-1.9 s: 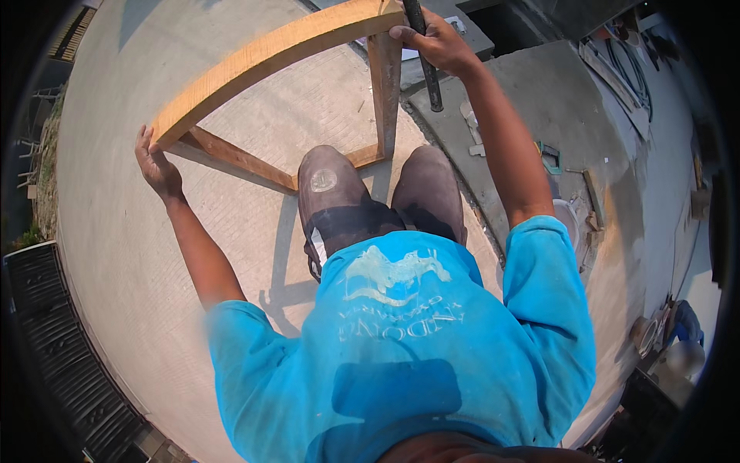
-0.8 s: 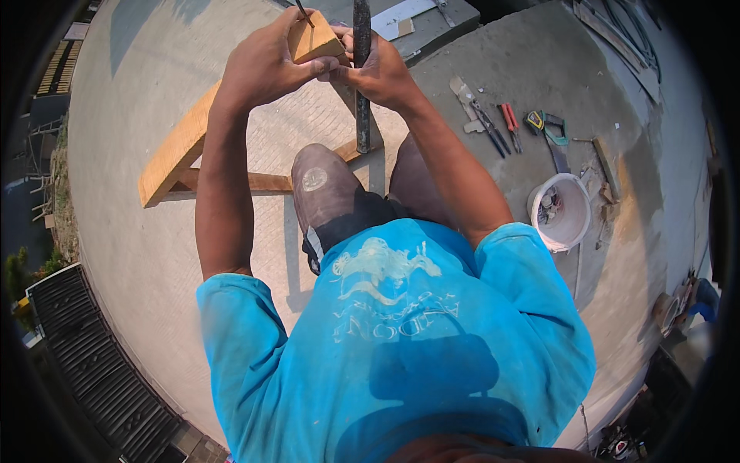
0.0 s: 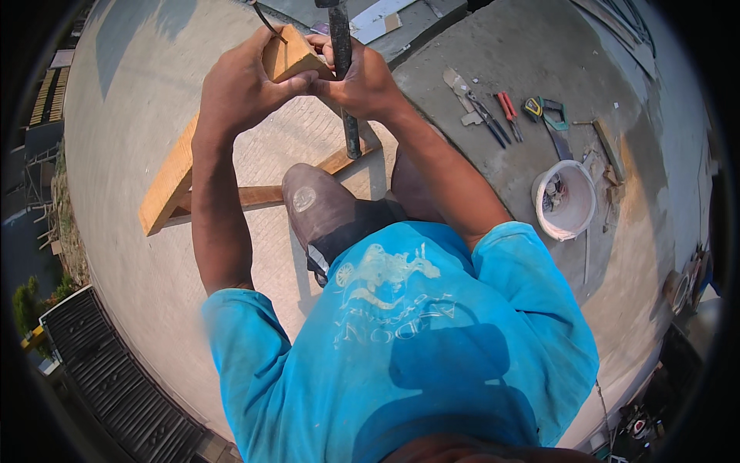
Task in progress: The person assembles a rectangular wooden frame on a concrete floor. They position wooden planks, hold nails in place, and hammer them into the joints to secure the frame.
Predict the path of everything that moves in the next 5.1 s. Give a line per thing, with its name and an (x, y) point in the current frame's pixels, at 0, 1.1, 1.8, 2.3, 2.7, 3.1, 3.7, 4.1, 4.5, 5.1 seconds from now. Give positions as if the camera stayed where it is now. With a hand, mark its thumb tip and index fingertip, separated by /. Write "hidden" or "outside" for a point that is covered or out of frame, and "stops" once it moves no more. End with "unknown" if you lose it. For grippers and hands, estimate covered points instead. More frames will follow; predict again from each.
hatchet with dark handle: (342, 58) (345, 51) (387, 6) (376, 36) (402, 46) (434, 59) (494, 94) (429, 113) (431, 142) (449, 141)
long steel nail: (268, 22) hidden (278, 13) (281, 21) (271, 46) (277, 51) (317, 56) (348, 61) (369, 88) (410, 97)
light orange wooden plank: (197, 139) (200, 131) (197, 134) (204, 137) (201, 139) (196, 145) (199, 157) (204, 159) (203, 168) (189, 155)
U-shaped wooden frame: (291, 185) (285, 189) (277, 185) (279, 179) (278, 183) (272, 193) (276, 213) (281, 216) (294, 222) (293, 204)
left hand: (312, 82)/(283, 31) (271, 18)/(286, 29) (330, 56)/(292, 13) (326, 69)/(292, 32) (329, 74)/(296, 42) (327, 65)/(298, 34) (317, 62)/(298, 19) (304, 43)/(301, 25) (313, 76)/(310, 44) (304, 75)/(261, 25)
right hand: (295, 90)/(324, 63) (303, 82)/(311, 34) outside outside (257, 15)/outside (277, 3)/outside outside (389, 76)/(392, 76) (409, 110)/(405, 111) (433, 115)/(432, 116)

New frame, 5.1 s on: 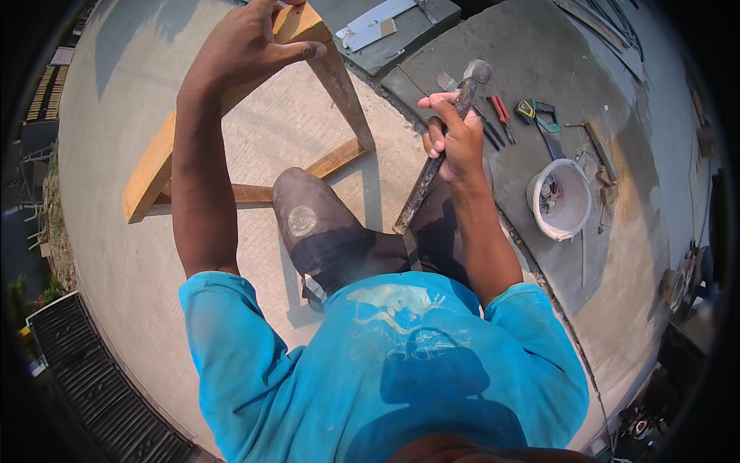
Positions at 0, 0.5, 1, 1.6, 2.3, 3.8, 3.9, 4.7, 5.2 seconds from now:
hatchet with dark handle: (452, 125) (447, 147) (419, 96) (415, 91) (423, 75) (398, 128) (398, 129) (412, 125) (442, 177)
long steel nail: (414, 81) (433, 111) (403, 78) hidden hidden (392, 116) (393, 116) hidden hidden
light orange wooden plank: (185, 122) (162, 139) (172, 152) (231, 134) (314, 57) (357, 108) (357, 108) (375, 89) (375, 89)
U-shaped wooden frame: (289, 183) (313, 169) (308, 166) (313, 176) (240, 211) (290, 149) (292, 149) (295, 163) (295, 163)
left hand: (311, 48)/(273, 2) (325, 70)/(312, 20) (314, 102)/(317, 27) (365, 119)/(345, 13) (195, 155)/(140, 166) (288, 60)/(282, 76) (289, 62)/(283, 76) (390, 99)/(396, 98) (394, 152)/(386, 142)
right hand: (436, 97)/(435, 100) (432, 125)/(429, 119) (388, 88)/(400, 98) (342, 125)/(381, 102) (374, 89)/(377, 30) (375, 122)/(386, 116) (376, 121)/(387, 116) (395, 118)/(402, 121) (430, 169)/(436, 163)

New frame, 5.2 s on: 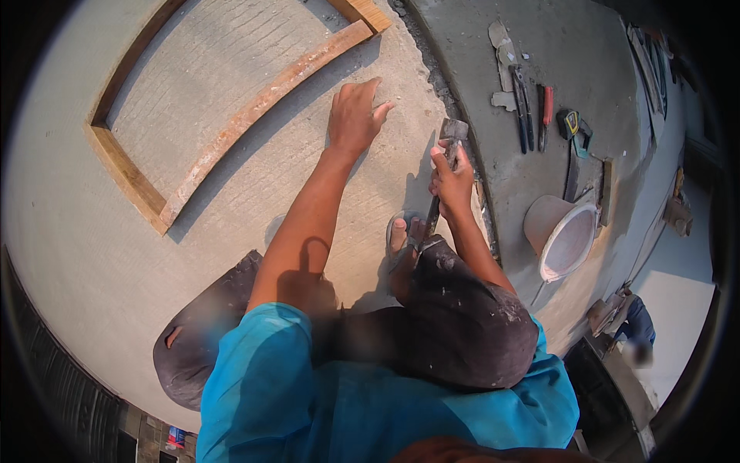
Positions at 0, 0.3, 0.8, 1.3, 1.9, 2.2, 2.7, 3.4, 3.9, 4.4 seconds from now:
hatchet with dark handle: (446, 164) (479, 161) (466, 140) (437, 122) (411, 113) (415, 111) (427, 116) (430, 113) (420, 111) (419, 111)
long steel nail: hidden (374, 115) (375, 86) (373, 83) (369, 84) (366, 86) (373, 81) stops
left hand: (381, 101)/(373, 82) (357, 122)/(355, 109) (360, 95)/(355, 92) (363, 93)/(359, 90) (360, 93)/(359, 89) (362, 93)/(361, 89) (366, 95)/(358, 90) (369, 98)/(359, 91) (369, 99)/(357, 92) (370, 100)/(352, 93)
right hand: (433, 148)/(440, 139) (458, 158)/(454, 134) (446, 148)/(452, 118) (422, 125)/(423, 94) (406, 126)/(402, 92) (408, 120)/(406, 86) (411, 122)/(414, 89) (411, 118)/(414, 85) (408, 119)/(404, 88) (405, 118)/(403, 88)

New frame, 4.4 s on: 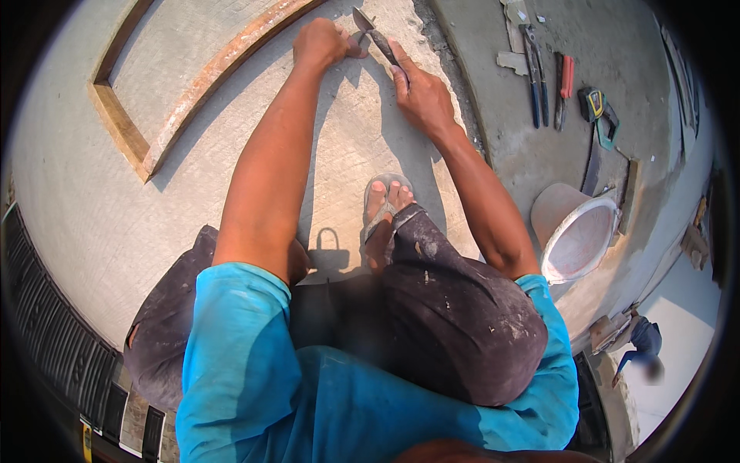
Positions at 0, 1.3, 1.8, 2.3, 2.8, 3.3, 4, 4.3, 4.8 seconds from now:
hatchet with dark handle: (390, 53) (413, 82) (413, 82) (413, 82) hidden hidden hidden hidden hidden
long steel nail: (362, 37) outside (290, 5) hidden hidden hidden hidden hidden hidden
U-shaped wooden frame: (188, 46) (188, 46) (194, 7) hidden hidden hidden hidden hidden hidden
left hand: (359, 55)/(341, 47) (315, 25)/(285, 1) (298, 26)/(278, 12) unknown
right hand: (392, 72)/(390, 40) (398, 48)/(418, 23) outside unknown

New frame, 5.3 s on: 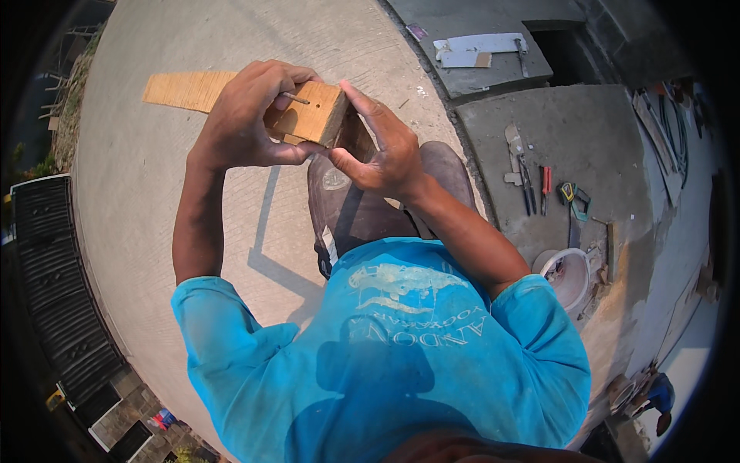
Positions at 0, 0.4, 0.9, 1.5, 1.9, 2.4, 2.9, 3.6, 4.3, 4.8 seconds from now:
hatchet with dark handle: hidden hidden hidden hidden hidden (494, 198) (537, 71) (387, 32) hidden hidden
long steel nail: (294, 97) (295, 99) (298, 92) (277, 28) (264, 69) (296, 80) (311, 76) (321, 79) (331, 71) (331, 77)
U-shaped wooden frame: (312, 137) (304, 139) (308, 134) (293, 152) stops
left hand: (302, 141)/(308, 88) (306, 142)/(296, 100) (313, 141)/(289, 101) (266, 62)/(278, 47) (253, 94)/(270, 70) (288, 83)/(298, 69) (309, 87)/(317, 71) (314, 84)/(328, 76) (324, 85)/(333, 76) (330, 91)/(337, 74)
right hand: (331, 152)/(344, 84) (328, 154)/(345, 85) (328, 156)/(345, 87) (479, 225)/(486, 216) (480, 220)/(487, 218) (499, 213)/(508, 207) (562, 133)/(543, 101) (462, 103)/(448, 32) unknown

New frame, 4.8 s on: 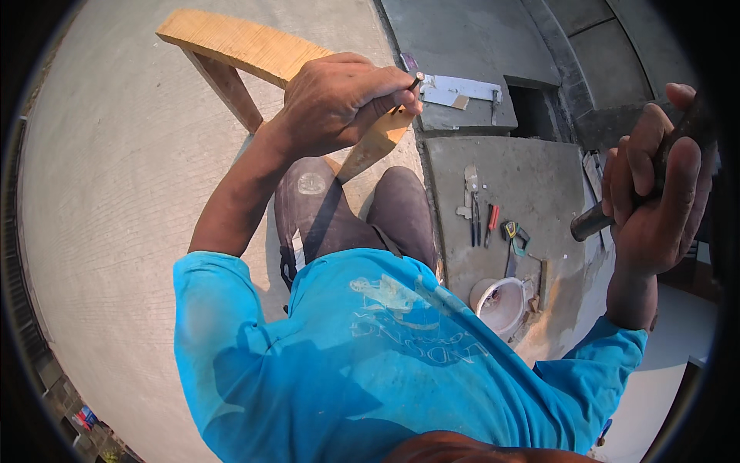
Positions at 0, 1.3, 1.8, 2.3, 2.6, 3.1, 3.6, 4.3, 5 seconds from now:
hatchet with dark handle: (668, 156) (693, 184) (676, 165) (520, 113) (567, 141) (426, 85) (400, 97) (373, 103) (335, 87)
long steel nail: (408, 93) (408, 90) (408, 90) (399, 94) (394, 97) hidden hidden hidden hidden
light orange wooden plank: (283, 56) (283, 56) (283, 56) (283, 56) (283, 56) (275, 58) (262, 51) (246, 48) (205, 14)
left hand: (401, 104)/(411, 91) (396, 105)/(409, 87) (399, 106)/(413, 87) (394, 108)/(404, 92) (393, 149)/(413, 82) (353, 159)/(369, 93) (364, 152)/(360, 99) (308, 150)/(324, 106) (283, 105)/(291, 69)
right hand: (670, 154)/(635, 81) (661, 162)/(630, 134) (629, 162)/(592, 138) (525, 157)/(525, 151) (541, 166)/(530, 157) (373, 117)/(413, 76) (372, 116)/(387, 81) (357, 121)/(376, 97) (314, 82)/(336, 71)

